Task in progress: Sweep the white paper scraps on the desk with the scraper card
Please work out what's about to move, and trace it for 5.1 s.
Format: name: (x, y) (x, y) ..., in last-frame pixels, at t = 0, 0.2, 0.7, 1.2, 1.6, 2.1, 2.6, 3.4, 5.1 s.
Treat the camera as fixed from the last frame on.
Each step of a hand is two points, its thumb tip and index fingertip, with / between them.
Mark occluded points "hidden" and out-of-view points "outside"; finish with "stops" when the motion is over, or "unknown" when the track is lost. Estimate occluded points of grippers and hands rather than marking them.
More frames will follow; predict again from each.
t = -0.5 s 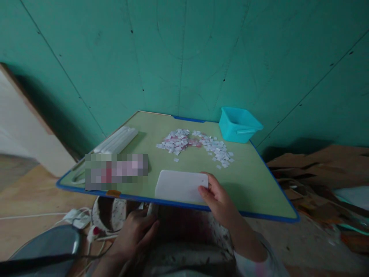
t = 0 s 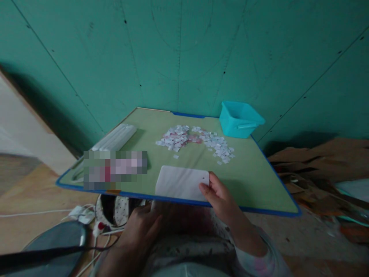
white scraper card: (182, 183) (182, 183) (205, 167) (219, 131) (218, 137) (216, 135) (212, 137) (218, 140) hidden
left hand: (161, 216)/(157, 224) (161, 214)/(158, 223) (161, 213)/(160, 218) (162, 213)/(164, 216) (163, 214)/(163, 217) (165, 213)/(169, 208) (163, 213)/(164, 215) (163, 214)/(167, 208) (164, 215)/(162, 222)
right hand: (200, 185)/(194, 179) (201, 185)/(195, 180) (222, 170)/(218, 164) (229, 130)/(227, 126) (228, 134)/(225, 132) (226, 134)/(224, 132) (223, 136)/(222, 133) (230, 136)/(227, 135) unknown

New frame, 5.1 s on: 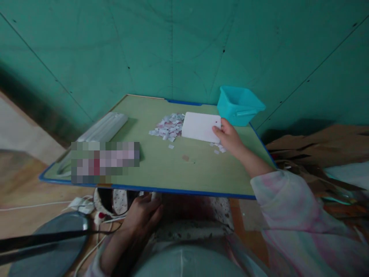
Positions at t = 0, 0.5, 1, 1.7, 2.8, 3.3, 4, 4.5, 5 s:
white scraper card: hidden (200, 129) (202, 137) (197, 137) (208, 138) (198, 154) (195, 162) (188, 169) (186, 172)
small pink paper scrap: (186, 158) (186, 158) (186, 158) (186, 158) (186, 158) (186, 158) (185, 189) (182, 196) hidden
left hand: (161, 205)/(160, 212) (160, 207)/(163, 203) (160, 204)/(160, 211) (161, 204)/(161, 211) (160, 204)/(166, 198) (158, 210)/(156, 219) (153, 226)/(149, 238) (152, 228)/(147, 240) (156, 217)/(152, 229)

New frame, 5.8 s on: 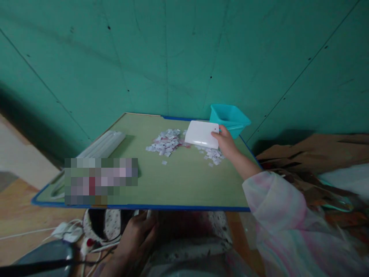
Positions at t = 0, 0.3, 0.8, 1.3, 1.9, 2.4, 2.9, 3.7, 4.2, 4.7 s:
white scraper card: (202, 135) (206, 136) (205, 139) (205, 143) (206, 141) (209, 140) (211, 140) (200, 148) (202, 147) (207, 139)
small pink paper scrap: hidden hidden (186, 149) (188, 157) (189, 157) (189, 157) (189, 157) (181, 166) (181, 174) (181, 174)
left hand: (157, 221)/(160, 221) (158, 219)/(158, 227) (156, 222)/(155, 234) (154, 223)/(161, 215) (156, 224)/(159, 226) (156, 223)/(158, 230) (157, 228)/(158, 233) (156, 225)/(153, 239) (158, 220)/(157, 228) (158, 222)/(157, 228)
right hand: (212, 133)/(213, 129) (215, 135)/(215, 131) (214, 137)/(213, 133) (215, 138)/(213, 135) (216, 138)/(215, 135) (220, 136)/(218, 133) (222, 134)/(220, 133) (210, 143)/(209, 140) (212, 143)/(211, 140) (217, 138)/(217, 134)

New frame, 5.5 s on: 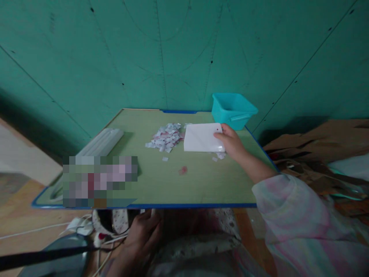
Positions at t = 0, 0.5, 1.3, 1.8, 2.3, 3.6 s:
white scraper card: (204, 138) (201, 137) (203, 140) (204, 144) (196, 148) (189, 146)
left hand: (161, 221)/(159, 232) (163, 220)/(166, 225) (161, 221)/(163, 228) (162, 220)/(165, 225) (163, 220)/(164, 227) (162, 222)/(161, 231)
right hand: (214, 134)/(214, 130) (212, 134)/(212, 130) (213, 135)/(213, 131) (213, 137)/(211, 133) (205, 143)/(204, 137) (199, 146)/(199, 138)

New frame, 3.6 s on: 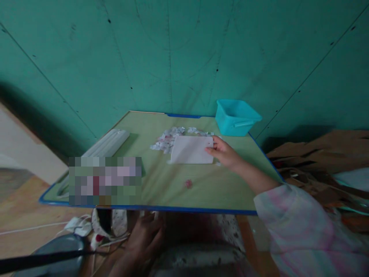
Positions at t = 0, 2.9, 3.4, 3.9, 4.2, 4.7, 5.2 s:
white scraper card: (193, 150) (183, 180) (180, 184) (181, 174) (179, 186) (182, 170) (212, 132)
small pink paper scrap: (189, 184) (188, 203) (189, 204) hidden hidden hidden hidden
left hand: (163, 225)/(162, 235) (151, 237)/(154, 245) (153, 229)/(155, 237) (153, 232)/(154, 240) (153, 236)/(153, 244) (153, 231)/(152, 242) (157, 224)/(153, 235)
right hand: (203, 151)/(203, 143) (197, 182)/(196, 174) (196, 186)/(194, 178) (196, 177)/(196, 168) (194, 185)/(194, 178) (199, 170)/(199, 162) (221, 129)/(222, 127)

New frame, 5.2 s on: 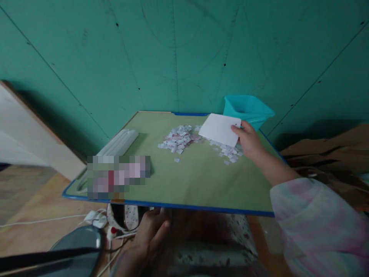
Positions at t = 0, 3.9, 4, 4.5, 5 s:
white scraper card: (220, 129) (207, 153) (216, 157) (215, 176) (200, 177)
left hand: (167, 221)/(163, 231) (172, 220)/(171, 227) (174, 219)/(173, 227) (175, 219)/(174, 228) (175, 219)/(173, 231)
right hand: (230, 126)/(232, 124) (223, 154)/(224, 150) (232, 157)/(233, 152) (228, 174)/(230, 171) (215, 174)/(217, 169)

